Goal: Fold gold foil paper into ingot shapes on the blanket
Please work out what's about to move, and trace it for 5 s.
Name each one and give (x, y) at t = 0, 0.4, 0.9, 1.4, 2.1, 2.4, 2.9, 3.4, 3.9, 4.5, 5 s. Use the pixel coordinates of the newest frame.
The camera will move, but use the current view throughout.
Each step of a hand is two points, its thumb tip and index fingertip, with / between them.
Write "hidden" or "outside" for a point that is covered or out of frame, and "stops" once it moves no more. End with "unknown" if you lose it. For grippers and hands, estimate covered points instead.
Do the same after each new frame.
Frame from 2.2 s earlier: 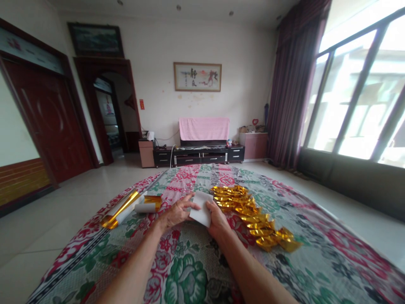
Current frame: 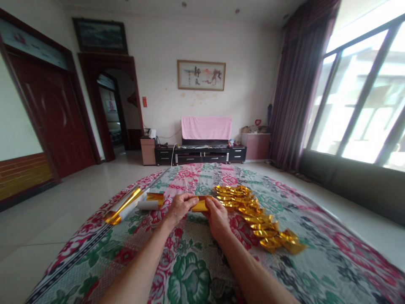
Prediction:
gold foil sheet with white backing: (200, 204) (200, 204) (200, 205) (195, 207) (197, 206) (196, 209) (196, 213) (196, 213) (197, 212) (195, 214) (195, 215)
left hand: (198, 199)/(197, 202) (198, 199)/(198, 202) (197, 199)/(198, 202) (191, 201)/(191, 208) (192, 200)/(192, 205) (190, 203)/(190, 209) (189, 207)/(190, 210) (190, 208)/(192, 205) (193, 211)/(192, 211) (189, 216)/(193, 212) (184, 215)/(193, 211)
right hand: (207, 200)/(205, 198) (208, 199)/(206, 197) (208, 199)/(206, 198) (203, 203)/(200, 202) (206, 201)/(202, 200) (205, 204)/(201, 206) (203, 207)/(203, 212) (203, 208)/(202, 207) (201, 212)/(202, 213) stops

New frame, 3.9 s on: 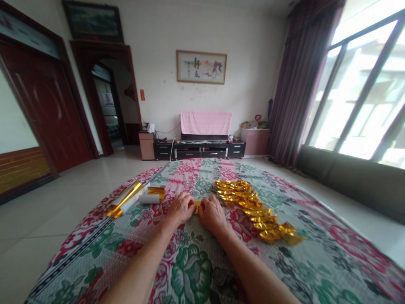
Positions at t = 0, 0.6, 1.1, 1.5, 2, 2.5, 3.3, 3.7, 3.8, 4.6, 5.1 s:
gold foil sheet with white backing: (197, 206) (196, 208) (196, 209) (197, 207) (196, 206) (197, 208) (190, 193) (198, 200) (199, 199) (200, 207) (200, 205)
left hand: (194, 205)/(193, 205) (190, 210)/(193, 206) (185, 209)/(194, 205) (192, 210)/(193, 206) (189, 210)/(194, 195) (190, 205)/(195, 193) (185, 191)/(183, 182) (194, 196)/(195, 187) (193, 196)/(194, 185) (197, 200)/(197, 187) (197, 199)/(197, 187)
right hand: (202, 206)/(203, 207) (203, 208)/(202, 208) (204, 208)/(201, 209) (202, 209)/(202, 208) (205, 210)/(204, 198) (205, 208)/(205, 194) (204, 201)/(207, 193) (204, 200)/(206, 190) (205, 200)/(205, 191) (204, 200)/(203, 199) (204, 201)/(204, 202)

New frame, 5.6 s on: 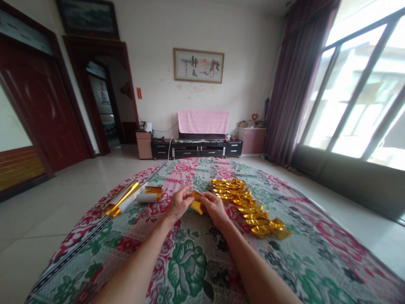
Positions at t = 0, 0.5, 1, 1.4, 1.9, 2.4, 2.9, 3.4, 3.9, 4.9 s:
gold foil sheet with white backing: (197, 203) (200, 197) (200, 197) (198, 197) (195, 200) (200, 196) (202, 194) (200, 189) (199, 190) (200, 194)
left hand: (194, 198)/(194, 186) (191, 199)/(197, 191) (193, 202)/(199, 195) (195, 204)/(199, 202) (192, 204)/(195, 198) (195, 198)/(198, 196) (198, 194)/(200, 192) (195, 189)/(196, 188) stops
right hand: (200, 197)/(199, 198) (205, 194)/(203, 196) (205, 194)/(203, 197) (201, 196)/(198, 197) (198, 199)/(195, 200) (203, 195)/(202, 191) (205, 192)/(205, 189) (204, 194)/(209, 188) (204, 193)/(202, 189) (208, 191)/(206, 187)

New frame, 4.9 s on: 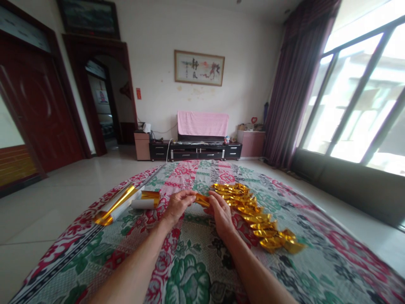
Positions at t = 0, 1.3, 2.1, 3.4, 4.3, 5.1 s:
gold foil sheet with white backing: (202, 200) (197, 203) (192, 212) (193, 211) (193, 199) (193, 198)
left hand: (195, 197)/(196, 194) (193, 198)/(196, 197) (184, 215)/(189, 216) (187, 207)/(190, 207) (190, 196)/(190, 196) (189, 196)/(189, 196)
right hand: (210, 197)/(208, 192) (205, 205)/(201, 200) (202, 216)/(196, 217) (203, 209)/(202, 209) (199, 201)/(198, 198) (198, 199)/(196, 197)

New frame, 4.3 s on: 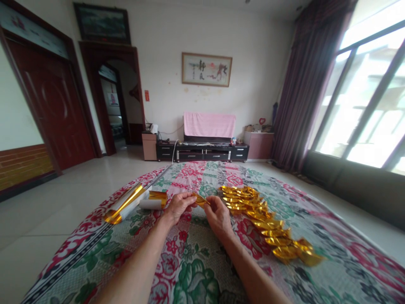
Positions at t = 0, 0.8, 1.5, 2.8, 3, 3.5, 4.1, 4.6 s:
gold foil sheet with white backing: (201, 201) (201, 200) (200, 201) (200, 201) (201, 201) (201, 201) (199, 206) (199, 210)
left hand: (197, 198)/(198, 198) (196, 198)/(197, 198) (196, 198)/(197, 195) (194, 196)/(196, 195) (194, 196)/(196, 195) (195, 196)/(196, 195) (192, 200)/(195, 203) (192, 204)/(193, 206)

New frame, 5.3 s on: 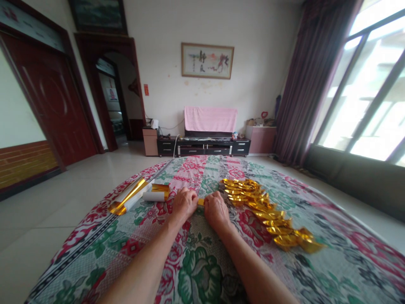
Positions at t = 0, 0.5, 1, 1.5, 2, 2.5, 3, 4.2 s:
gold foil sheet with white backing: (201, 202) (200, 202) (199, 201) (200, 201) (200, 202) (201, 202) (201, 203) (203, 191)
left hand: (196, 197)/(196, 199) (196, 201)/(196, 199) (188, 199)/(195, 200) (199, 200)/(195, 200) (192, 200)/(196, 199) (195, 199)/(196, 198) (195, 198)/(198, 198) (200, 188)/(201, 185)
right hand: (207, 200)/(205, 204) (207, 200)/(205, 203) (208, 200)/(205, 204) (205, 200)/(206, 203) (209, 202)/(205, 202) (209, 203)/(206, 201) (211, 204)/(207, 201) (212, 193)/(207, 195)

